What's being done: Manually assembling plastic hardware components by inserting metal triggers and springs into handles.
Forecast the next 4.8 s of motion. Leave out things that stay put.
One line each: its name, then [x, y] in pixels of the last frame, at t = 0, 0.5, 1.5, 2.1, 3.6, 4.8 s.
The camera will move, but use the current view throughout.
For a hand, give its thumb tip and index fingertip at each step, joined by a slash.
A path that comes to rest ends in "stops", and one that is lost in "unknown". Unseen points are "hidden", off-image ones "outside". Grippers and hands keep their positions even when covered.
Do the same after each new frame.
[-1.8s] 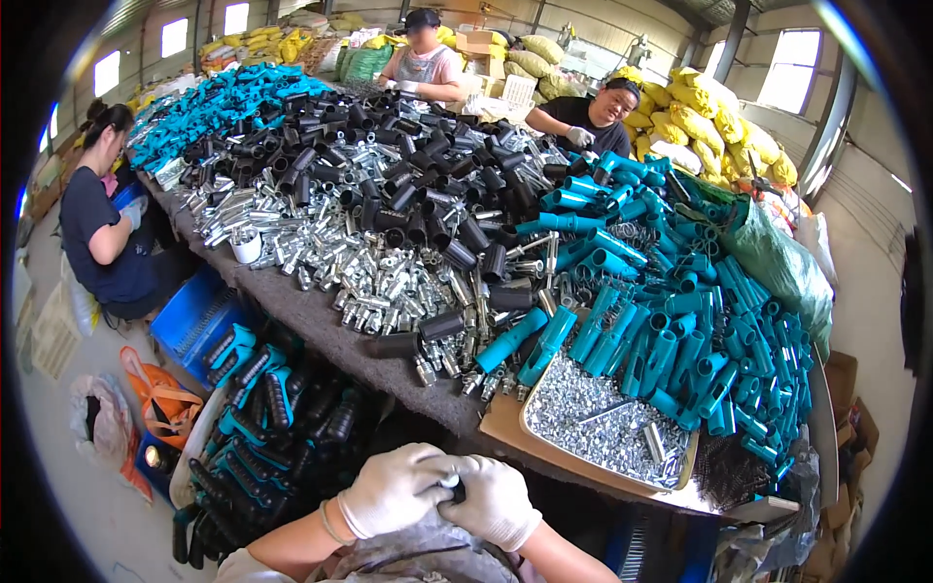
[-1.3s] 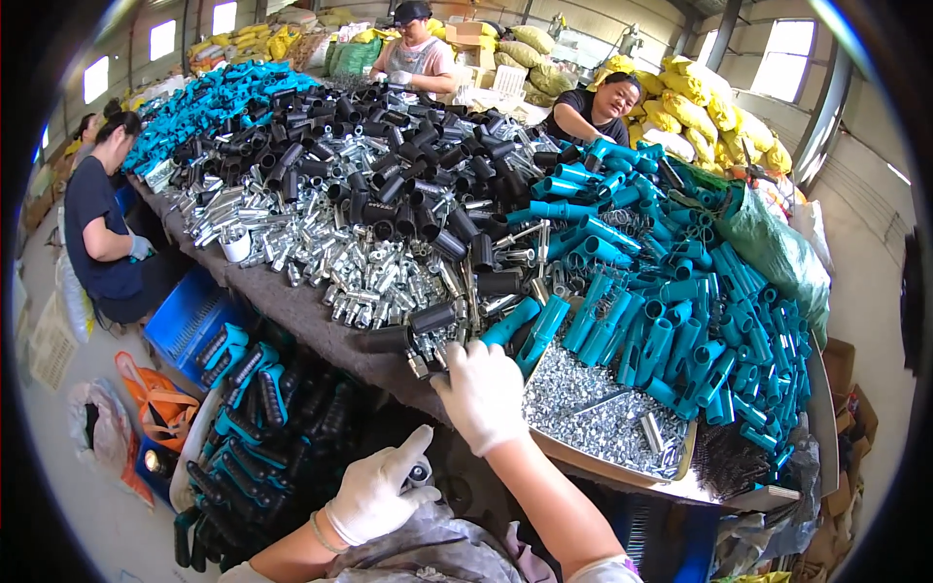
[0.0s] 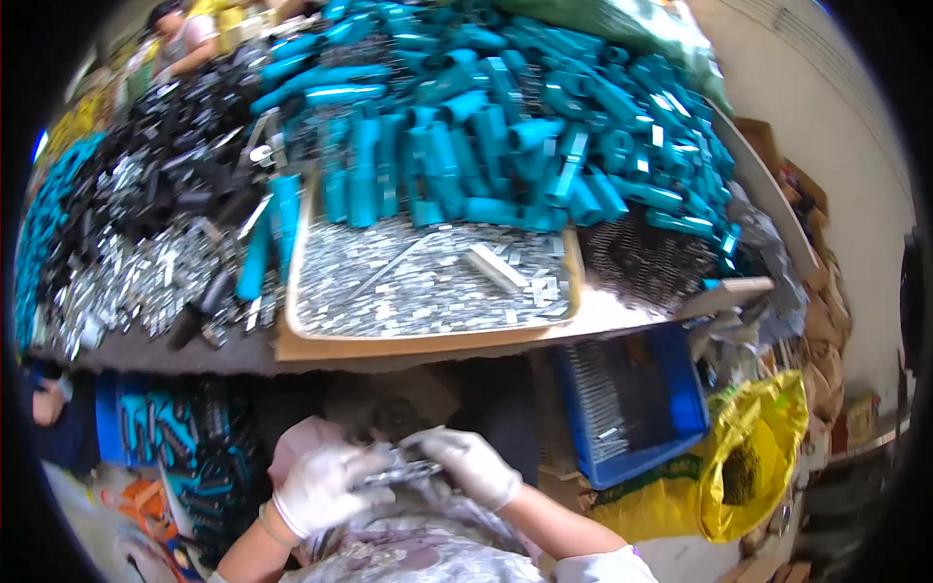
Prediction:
silver metal cylinder assembly: [394, 474] [404, 470] [417, 457] [386, 437] [336, 503] [343, 490]
long thin metal rod: hidden hidden hidden [422, 450] [395, 471] hidden
left hand: [390, 496]/[386, 468] [418, 486]/[418, 464] [413, 470]/[418, 444] [399, 470]/[383, 431] [347, 516]/[337, 491] [350, 501]/[337, 477]
right hand: [421, 451]/[404, 456] [537, 385]/[534, 383] [580, 341]/[580, 322] [451, 445]/[438, 435] [412, 476]/[410, 458] [387, 455]/[385, 449]

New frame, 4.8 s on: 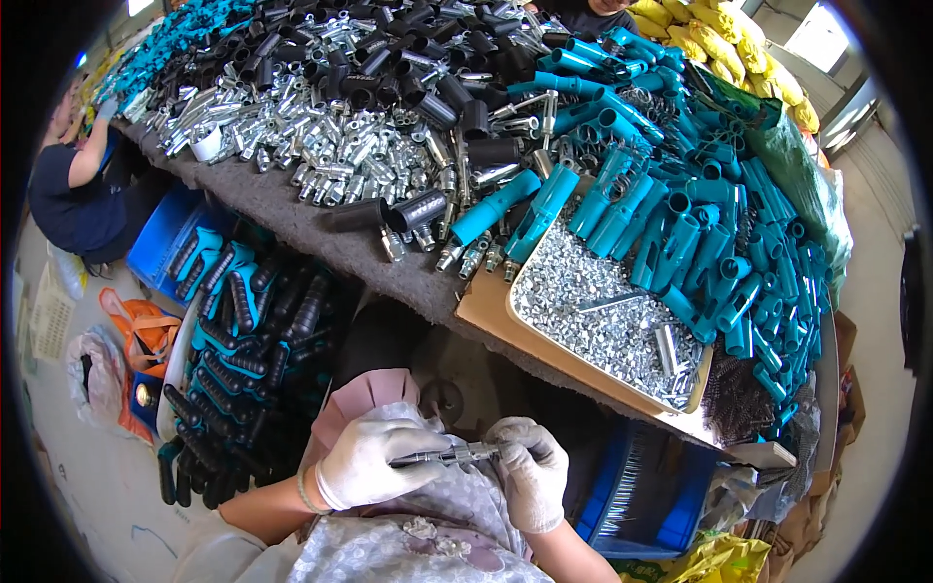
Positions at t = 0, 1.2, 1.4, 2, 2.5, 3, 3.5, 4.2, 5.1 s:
silver metal cylinder assembly: [437, 458] [404, 413] [405, 414] [443, 476] [447, 497] [453, 500] [510, 476] [491, 467] [489, 480]
teal slotted plastic handle tube: [494, 207] [529, 195] [528, 377] [535, 478] [491, 496] [496, 499] [507, 476] [486, 468] [481, 481]
small metal pin: hidden hidden hidden hidden hidden hidden hidden [532, 463] [500, 482]
left hand: [437, 471]/[443, 445] [405, 432]/[403, 403] [403, 431]/[403, 403] [436, 490]/[448, 464] [470, 526]/[491, 481] [479, 525]/[500, 485] [481, 496]/[506, 464] [462, 485]/[476, 457] [463, 493]/[473, 465]
right hand: [503, 447]/[499, 441] [513, 212]/[509, 170] [535, 387]/[526, 349] [538, 495]/[525, 455] [496, 502]/[490, 457] [498, 506]/[493, 460] [664, 387]/[671, 388] [546, 462]/[548, 452] [498, 472]/[498, 465]

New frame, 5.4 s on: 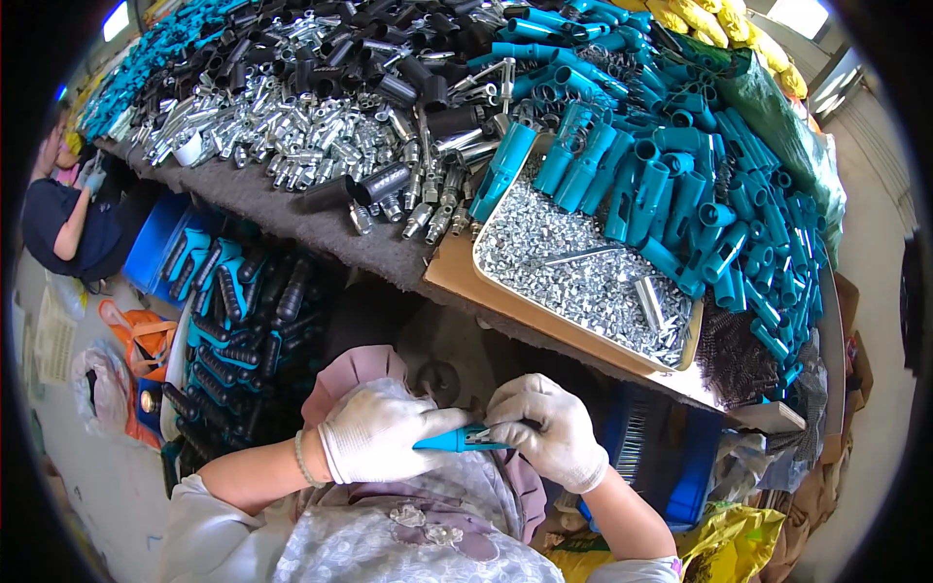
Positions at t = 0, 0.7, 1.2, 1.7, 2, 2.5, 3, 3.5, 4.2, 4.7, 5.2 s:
silver metal cylinder assembly: [472, 437] [466, 441] [472, 461] [465, 452] [467, 457] [448, 436] [475, 424] [547, 380] [513, 419] [516, 405] [515, 393]
teal slotted plastic handle tube: [461, 439] [460, 442] [465, 460] [466, 449] [461, 457] [445, 435] [474, 421] [550, 374] [507, 422] [520, 400] [513, 392]
small metal pin: [480, 434] hidden hidden [525, 495] [512, 501] [554, 460] [514, 463] [569, 429] hidden hidden [542, 461]
left hand: [446, 455]/[457, 423] [436, 465]/[453, 419] [438, 488]/[461, 440] [421, 464]/[448, 427] [428, 479]/[457, 434] [411, 461]/[440, 413] [446, 439]/[464, 397] [494, 399]/[543, 349] [482, 460]/[506, 405] [446, 418]/[497, 378] [466, 417]/[500, 364]
right hand: [494, 433]/[494, 424] [519, 476]/[517, 464] [518, 504]/[519, 488] [535, 488]/[522, 481] [519, 508]/[517, 493] [566, 455]/[552, 451] [528, 457]/[512, 446] [594, 426]/[576, 422] [549, 459]/[556, 449] [583, 474]/[559, 466] [546, 465]/[549, 455]

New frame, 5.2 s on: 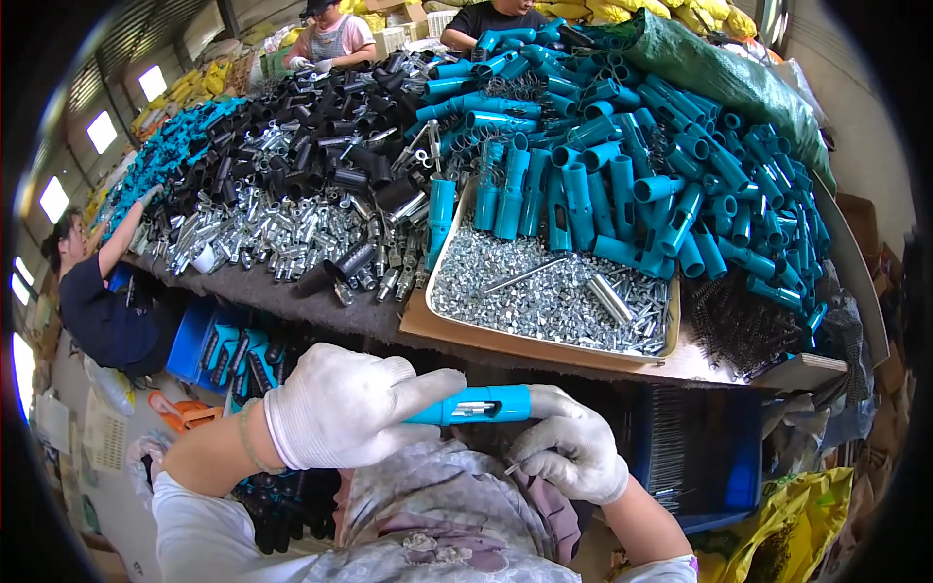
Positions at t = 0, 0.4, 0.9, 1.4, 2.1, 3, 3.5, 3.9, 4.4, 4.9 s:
silver metal cylinder assembly: [468, 408] [465, 426] [468, 445] [463, 422] [474, 424] [476, 421] [486, 414] [487, 416] [483, 426] [466, 406]
teal slotted plastic handle tube: [466, 407] [461, 429] [474, 439] [463, 417] [470, 419] [503, 415] [506, 414] [519, 413] [503, 426] [481, 411]
small metal pin: [513, 468] [531, 480] [553, 493] [541, 481] hidden [481, 422] [495, 415] [487, 422] [492, 433] hidden
left hand: [426, 433]/[444, 383] [431, 459]/[456, 404] [417, 459]/[446, 413] [413, 441]/[442, 392] [414, 448]/[453, 392] [444, 447]/[473, 388] [447, 443]/[472, 384] [450, 449]/[479, 385] [450, 455]/[470, 401] [444, 440]/[453, 389]
right hand: [516, 471]/[521, 463] [513, 486]/[519, 472] [558, 484]/[537, 481] [551, 468]/[536, 468] [555, 476]/[554, 457] [501, 446]/[490, 435] [505, 423]/[502, 408] [511, 436]/[497, 438] [500, 434]/[507, 414] [544, 341]/[541, 318]

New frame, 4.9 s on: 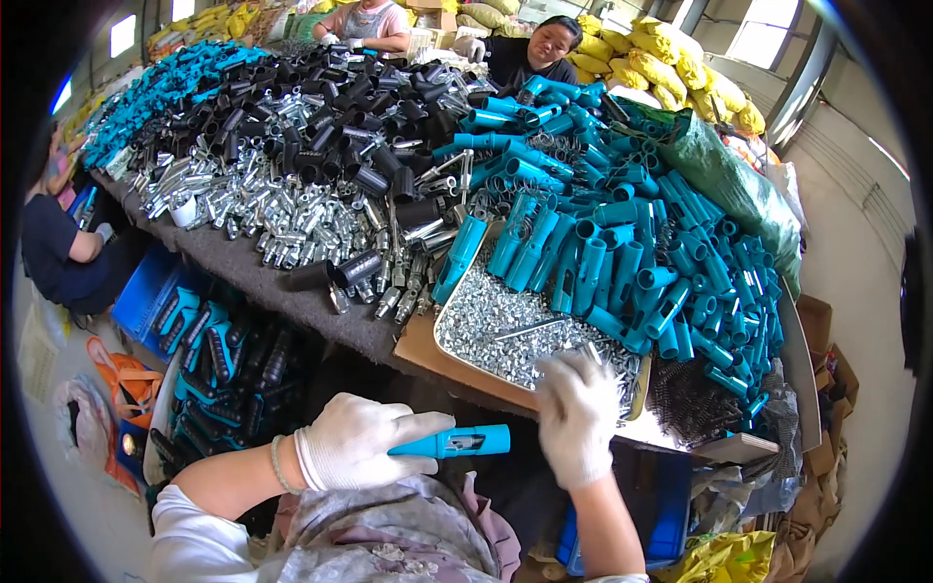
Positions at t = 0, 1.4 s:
teal slotted plastic handle tube: [452, 442] [565, 337]
left hand: [433, 470]/[450, 424] [406, 444]/[446, 418]
right hand: [535, 391]/[537, 371] [494, 436]/[455, 407]

